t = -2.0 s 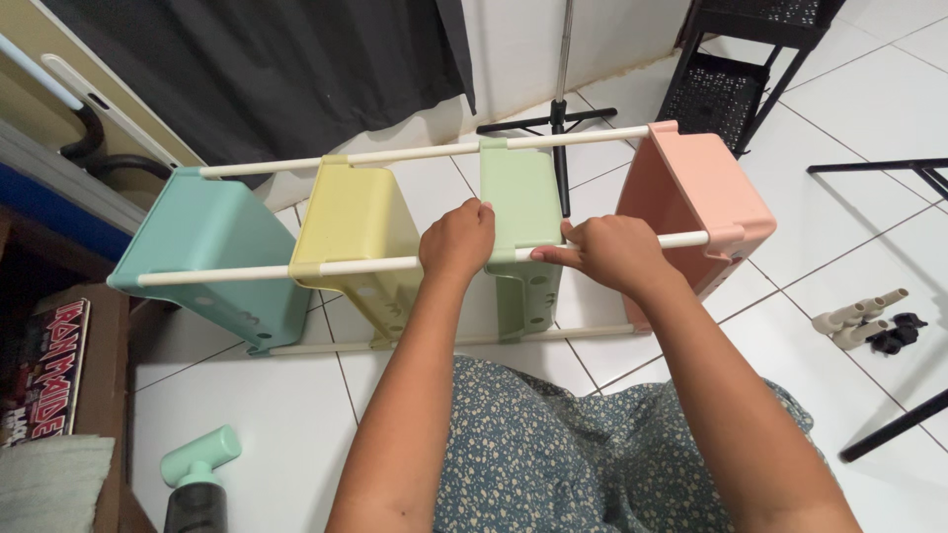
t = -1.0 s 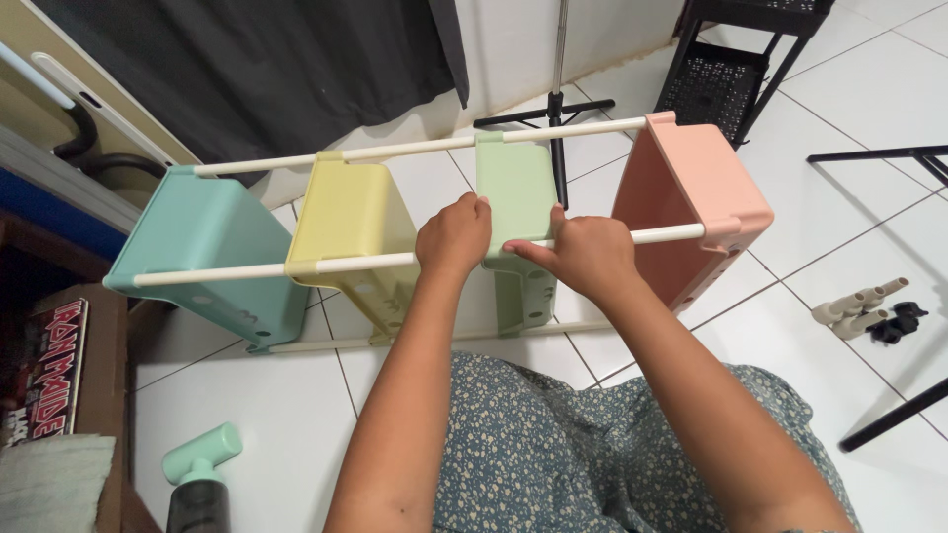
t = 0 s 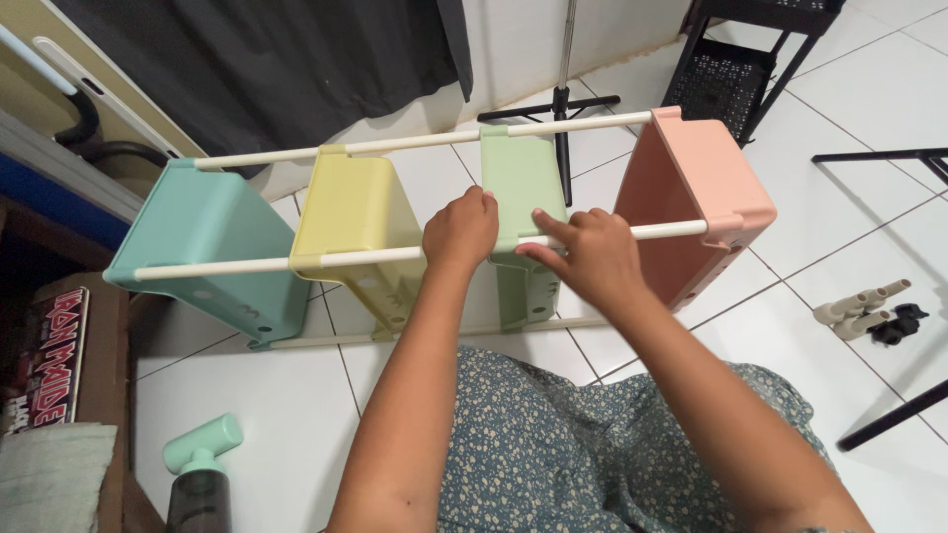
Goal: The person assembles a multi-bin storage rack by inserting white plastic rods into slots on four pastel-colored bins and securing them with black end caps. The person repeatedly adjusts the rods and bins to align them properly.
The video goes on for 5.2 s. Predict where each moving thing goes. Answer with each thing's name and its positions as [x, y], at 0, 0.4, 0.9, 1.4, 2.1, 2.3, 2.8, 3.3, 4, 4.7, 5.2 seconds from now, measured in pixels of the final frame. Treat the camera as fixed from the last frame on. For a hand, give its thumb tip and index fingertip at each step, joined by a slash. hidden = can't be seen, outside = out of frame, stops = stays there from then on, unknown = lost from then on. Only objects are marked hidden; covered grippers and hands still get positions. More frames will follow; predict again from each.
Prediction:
four-bin pastel storage rack: [409, 244] [410, 246] [406, 244] [408, 245] [412, 264] stops
white plastic rod: [581, 124] [581, 124] [581, 124] [581, 124] [581, 124] [586, 134] [593, 114] [581, 98] [581, 92] [586, 97] [580, 90]
white plastic rod: [613, 235] [614, 237] [617, 239] [616, 244] [628, 271] stops
left hand: [485, 196]/[482, 207] [487, 196]/[483, 208] [485, 196]/[483, 208] [484, 196]/[480, 207] [505, 205]/[490, 210] [512, 175]/[497, 162] [516, 144]/[509, 147] [516, 142]/[510, 151] [514, 144]/[512, 151] [512, 143]/[511, 151] [515, 141]/[517, 144]
right hand: [521, 256]/[536, 214] [511, 257]/[516, 235] [505, 257]/[538, 247] [502, 257]/[535, 253] [591, 184]/[602, 173] [564, 162]/[573, 144] [534, 152]/[547, 151] [528, 150]/[540, 146] [525, 151]/[545, 157] [524, 154]/[548, 146] [525, 156]/[553, 145]

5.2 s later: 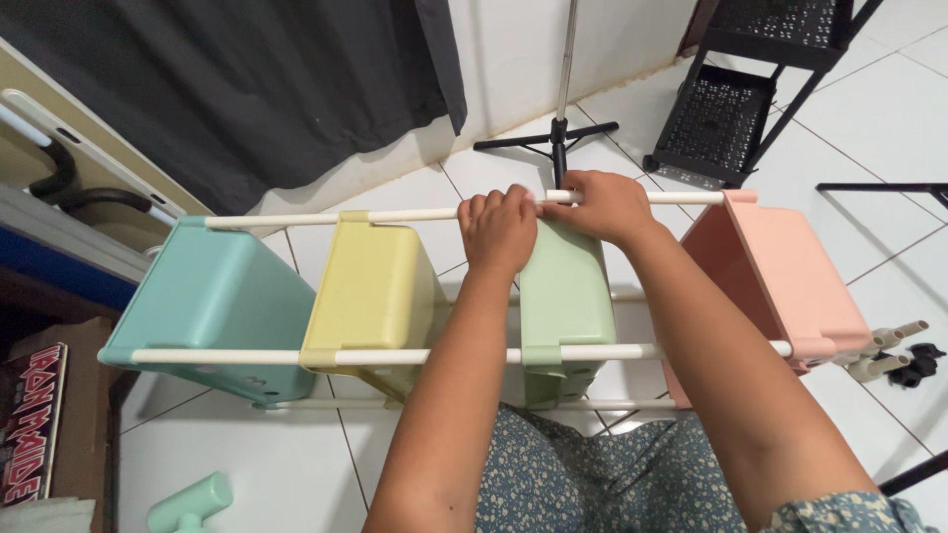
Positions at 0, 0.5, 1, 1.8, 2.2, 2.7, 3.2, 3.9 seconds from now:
four-bin pastel storage rack: [422, 330] [430, 335] [433, 338] [438, 344] [444, 342] stops
white plastic rod: [635, 197] [623, 206] [657, 215] [665, 195] [668, 193] [668, 194] [675, 192] [678, 191]
left hand: [530, 199]/[530, 199] [551, 204]/[546, 195] [550, 205]/[545, 195] [703, 204]/[700, 191] [702, 204]/[700, 194] [705, 205]/[694, 195] [705, 203]/[692, 201] [715, 206]/[701, 189]
right hand: [540, 214]/[568, 199] [649, 189]/[655, 161] [720, 224]/[735, 183] [746, 211]/[735, 183] stops

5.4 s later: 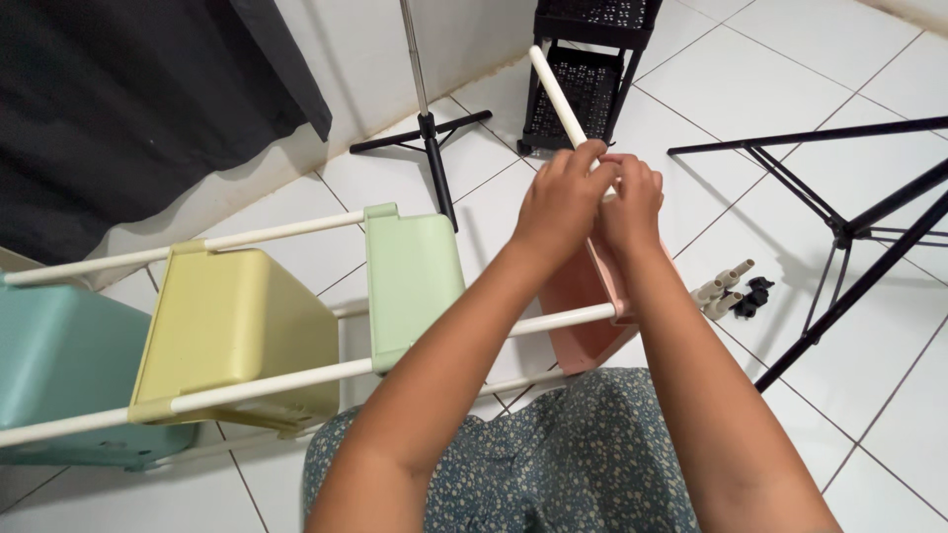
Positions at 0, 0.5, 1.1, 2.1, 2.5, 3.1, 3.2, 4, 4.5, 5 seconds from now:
four-bin pastel storage rack: [308, 360] [308, 360] [308, 360] [332, 344] stops
white plastic rod: [573, 126] [616, 163] [672, 138] [755, 291] [751, 292] [740, 293] [737, 291] [726, 306] [723, 306] [725, 299]
left hand: [596, 195]/[614, 176] [615, 226]/[632, 203] [654, 263]/[635, 238] [610, 222]/[602, 205] stops
right hand: [597, 181]/[611, 154] [624, 152]/[622, 132] [669, 154]/[673, 136] [715, 325]/[749, 307] [715, 338]/[747, 314] [706, 338]/[733, 315] [705, 338]/[730, 314] [699, 348]/[719, 324] [698, 350]/[712, 327] [693, 337]/[705, 322]

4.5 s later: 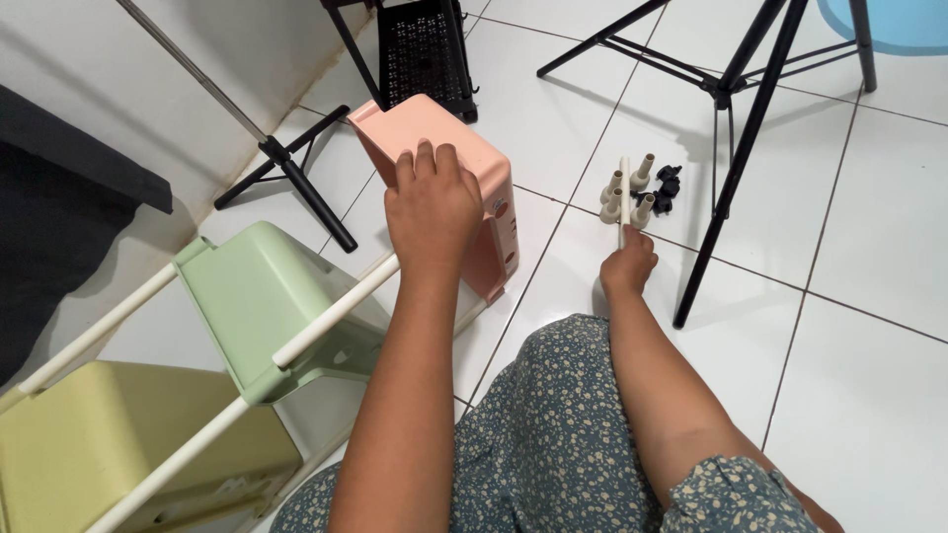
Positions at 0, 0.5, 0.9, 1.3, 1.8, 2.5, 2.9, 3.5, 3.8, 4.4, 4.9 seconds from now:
four-bin pastel storage rack: [216, 420] [213, 419] [211, 409] [185, 425] stops
white plastic rod: [358, 295] [358, 295] [358, 295] [338, 295] [357, 291] [350, 295] [351, 294] [348, 295] [359, 291] stops
left hand: [460, 169]/[444, 156] [456, 166]/[441, 157] [447, 160]/[431, 164] [449, 171]/[421, 174] [462, 196]/[435, 210] [459, 212]/[436, 220] [462, 213]/[437, 222] [462, 212]/[437, 212] [464, 215]/[442, 218] [468, 213]/[444, 222] [467, 212]/[446, 228]
right hand: [622, 255]/[626, 228] [611, 245]/[616, 226] [569, 208]/[572, 176] [456, 238]/[456, 172] [452, 212]/[456, 175] [451, 225]/[452, 177] [446, 228]/[455, 176] [471, 222]/[455, 178] stops

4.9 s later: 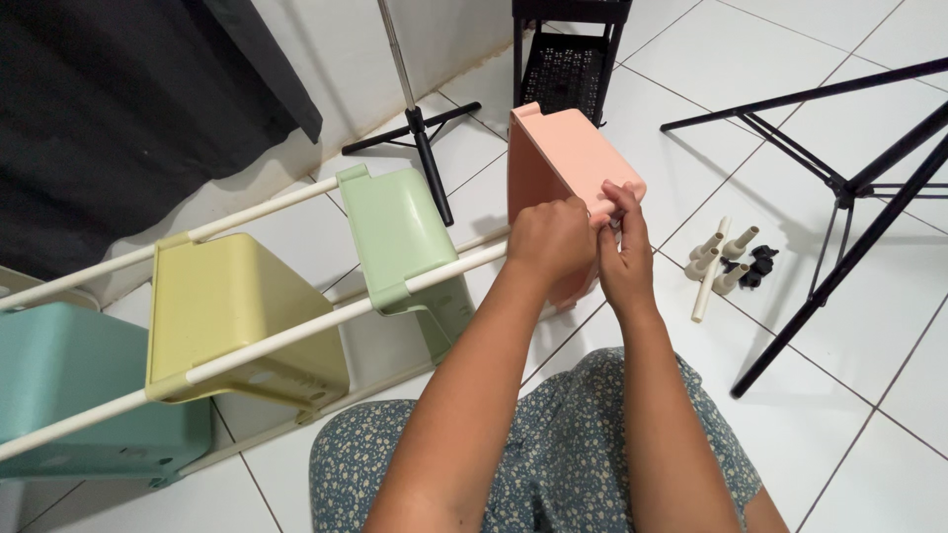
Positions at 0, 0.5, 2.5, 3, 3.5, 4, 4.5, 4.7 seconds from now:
four-bin pastel storage rack: [321, 314] [322, 318] [432, 109] [432, 109] [432, 109] [432, 109] [294, 237] [301, 255]
white plastic rod: [498, 250] [499, 251] hidden hidden [486, 76] [486, 76] [495, 146] [492, 175]
right hand: [603, 223]/[607, 186] [604, 222]/[604, 195] outside outside outside [503, 86]/[500, 55] [438, 208]/[441, 168] [419, 236]/[418, 202]

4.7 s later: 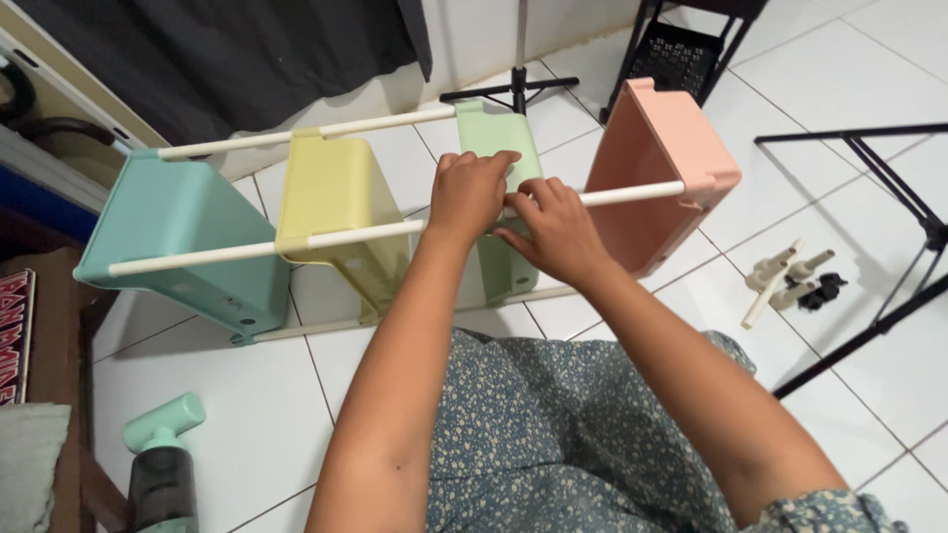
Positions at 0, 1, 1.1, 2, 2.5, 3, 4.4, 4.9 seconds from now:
four-bin pastel storage rack: [396, 222] [392, 240] [392, 239] [405, 236] [409, 228] stops
white plastic rod: [592, 198] [599, 230] [595, 228] [594, 225] [596, 224] [591, 227] [610, 246] [769, 207]
left hand: [502, 176]/[516, 158] [488, 189]/[476, 164] [489, 188]/[477, 163] [495, 161]/[493, 151] [685, 231]/[679, 209] [680, 223]/[669, 218] [715, 260]/[703, 241] [794, 278]/[800, 272]
right hand: [502, 232]/[511, 202] [498, 247]/[500, 225] [497, 248]/[501, 225] [698, 177]/[699, 156] [703, 181]/[696, 164] [698, 181]/[693, 163] unknown

